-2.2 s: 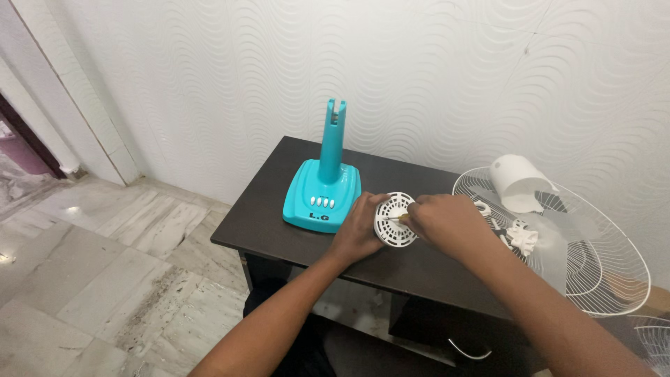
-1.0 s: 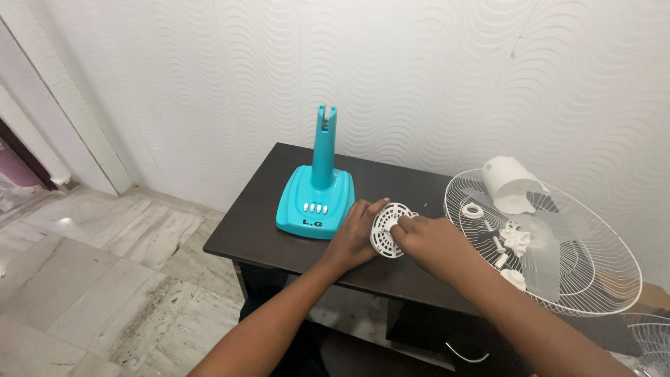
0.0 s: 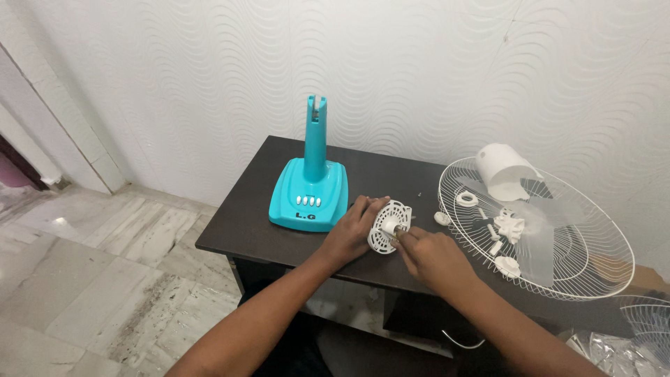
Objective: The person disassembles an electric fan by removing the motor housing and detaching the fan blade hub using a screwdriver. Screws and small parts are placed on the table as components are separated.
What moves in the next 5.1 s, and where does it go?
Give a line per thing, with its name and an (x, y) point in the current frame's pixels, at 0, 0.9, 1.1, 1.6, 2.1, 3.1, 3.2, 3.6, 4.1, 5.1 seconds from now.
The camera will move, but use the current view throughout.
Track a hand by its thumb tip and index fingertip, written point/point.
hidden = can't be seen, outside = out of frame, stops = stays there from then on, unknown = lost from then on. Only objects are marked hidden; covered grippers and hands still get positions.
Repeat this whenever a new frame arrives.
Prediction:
fan motor with white vented cover: (387, 226) (389, 225) (388, 228) (387, 227) (374, 202) (375, 179) (374, 180) (377, 185) (374, 193) (381, 201)
yellow screwdriver: (396, 236) hidden hidden hidden (449, 239) (427, 256) stops
small metal screw: (419, 194) (419, 194) (419, 194) (419, 194) (419, 194) hidden hidden hidden (430, 187) (399, 190)
left hand: (384, 235)/(387, 197) (382, 236)/(387, 198) (385, 233)/(389, 198) (380, 230)/(386, 199) (381, 219)/(359, 173) (392, 195)/(361, 161) (392, 196)/(361, 161) (393, 199)/(364, 164) (390, 209)/(371, 182) (391, 211)/(378, 185)
right hand: (396, 245)/(402, 244) (415, 254)/(405, 236) (415, 257)/(403, 236) (394, 246)/(395, 243) (447, 244)/(450, 232) (426, 193)/(424, 195) (421, 197)/(422, 197) (417, 200)/(419, 196) (434, 195)/(430, 190) (401, 200)/(401, 192)

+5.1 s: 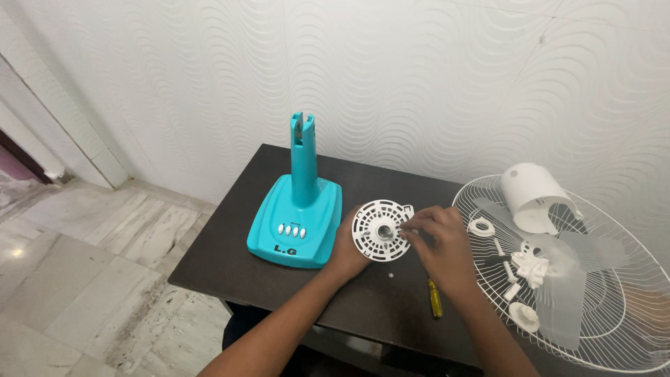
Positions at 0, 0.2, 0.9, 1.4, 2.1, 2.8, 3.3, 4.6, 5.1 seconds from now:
yellow screwdriver: (434, 295) (434, 295) (434, 295) (434, 295) (434, 295) (434, 295) (437, 289) (430, 238) (426, 232)
right hand: (403, 235)/(404, 225) (400, 237)/(402, 228) (402, 237)/(408, 229) (402, 236)/(405, 227) (401, 234)/(403, 225) (413, 242)/(423, 222) (431, 290)/(436, 275) (425, 252)/(424, 235) (432, 247)/(424, 229)

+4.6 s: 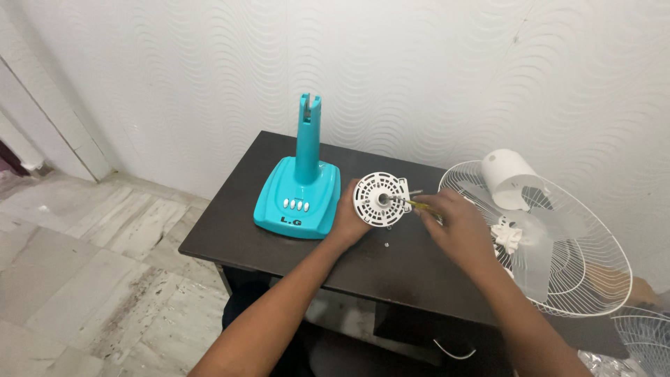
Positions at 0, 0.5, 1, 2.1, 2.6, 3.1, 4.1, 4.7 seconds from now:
right hand: (418, 215)/(417, 201) (423, 211)/(417, 196) (417, 211)/(414, 198) (412, 206)/(418, 204) (412, 210)/(424, 207) (412, 208)/(429, 209) (417, 215)/(425, 199) (411, 209)/(430, 209)

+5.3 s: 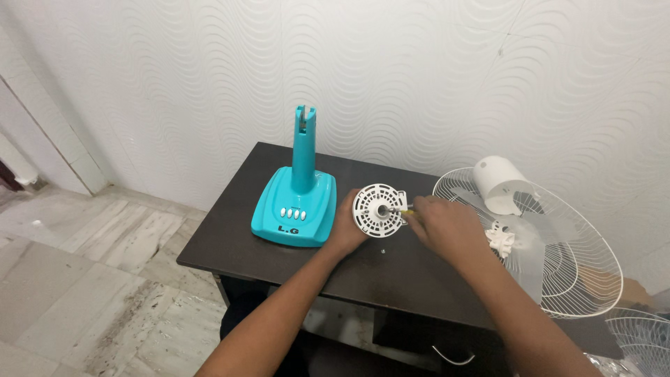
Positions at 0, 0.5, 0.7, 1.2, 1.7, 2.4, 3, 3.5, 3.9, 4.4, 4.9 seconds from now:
fan motor with white vented cover: (379, 210) (380, 211) (380, 211) (381, 211) (382, 213) (385, 223) (394, 229) (393, 228) (394, 226) (392, 231) (394, 233)
yellow screwdriver: (408, 214) (409, 214) (407, 215) (409, 213) (412, 219) (422, 234) (440, 242) (424, 233) (430, 231) (424, 235) (425, 238)
left hand: (385, 223)/(373, 197) (385, 223)/(372, 194) (385, 222)/(373, 194) (385, 223)/(372, 194) (387, 222)/(374, 190) (394, 241)/(381, 202) (393, 239)/(390, 212) (394, 243)/(386, 208) (393, 243)/(388, 209) (396, 247)/(387, 211) (399, 249)/(390, 214)
right hand: (405, 218)/(423, 214) (405, 219)/(425, 216) (403, 219)/(421, 216) (406, 219)/(424, 221) (415, 226)/(420, 218) (424, 241)/(425, 231) (430, 245)/(433, 236) (437, 251)/(422, 231) (433, 232)/(428, 234) (450, 254)/(426, 228) (446, 261)/(425, 233)

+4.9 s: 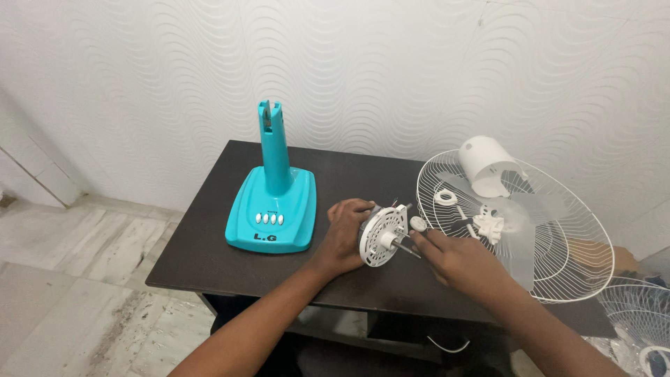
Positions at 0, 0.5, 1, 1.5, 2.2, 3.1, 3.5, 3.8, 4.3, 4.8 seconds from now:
fan motor with white vented cover: (379, 234) (381, 235) (384, 240) (380, 226) (355, 207) (350, 198) (351, 199) (355, 201) (362, 201) (352, 198)
yellow screwdriver: (412, 237) (418, 241) (425, 246) (420, 236) (408, 252) (404, 238) (404, 238) (404, 238) hidden hidden
left hand: (386, 250)/(373, 214) (383, 252)/(376, 215) (378, 253)/(380, 221) (385, 245)/(370, 207) (366, 224)/(354, 199) (364, 208)/(347, 191) (366, 207)/(345, 191) (370, 211)/(347, 191) (376, 214)/(351, 189) (365, 204)/(330, 184)
right hand: (436, 259)/(412, 231) (418, 246)/(413, 238) (421, 246)/(418, 244) (424, 239)/(412, 242) (403, 257)/(405, 240) (398, 261)/(402, 245) (398, 262)/(402, 247) (398, 262)/(402, 246) (389, 264)/(389, 229) (389, 266)/(389, 231)

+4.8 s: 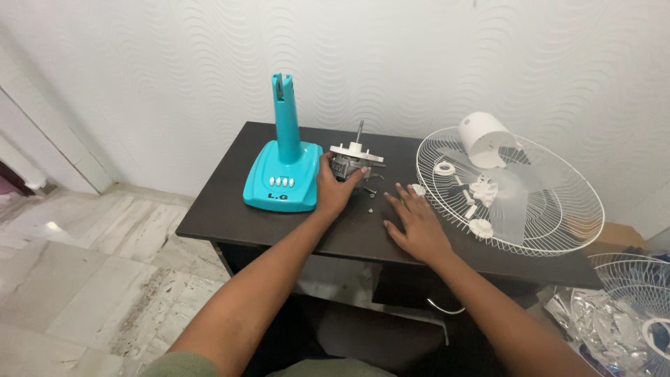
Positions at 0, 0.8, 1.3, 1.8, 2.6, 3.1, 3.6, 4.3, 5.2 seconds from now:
fan motor with white vented cover: (354, 164) (355, 164) (355, 164) (359, 169) (361, 171) (366, 175) (370, 178) (366, 178) (371, 181)
small black plastic piece: (459, 188) (459, 188) (459, 188) (459, 188) (459, 188) (459, 188) (459, 188) hidden (454, 165)
left hand: (365, 169)/(335, 153) (365, 171)/(338, 155) (366, 172)/(336, 155) (371, 183)/(347, 155) (373, 180)/(345, 162) (348, 166)/(347, 167) (352, 168)/(349, 172) (359, 177)/(351, 176) (373, 191)/(366, 165)
right hand: (386, 224)/(387, 193) (390, 213)/(379, 194) (382, 220)/(368, 210) (381, 217)/(378, 212) (384, 210)/(389, 200) (392, 202)/(401, 192) (408, 209)/(406, 197) (453, 175)/(447, 166) (460, 168)/(461, 160)

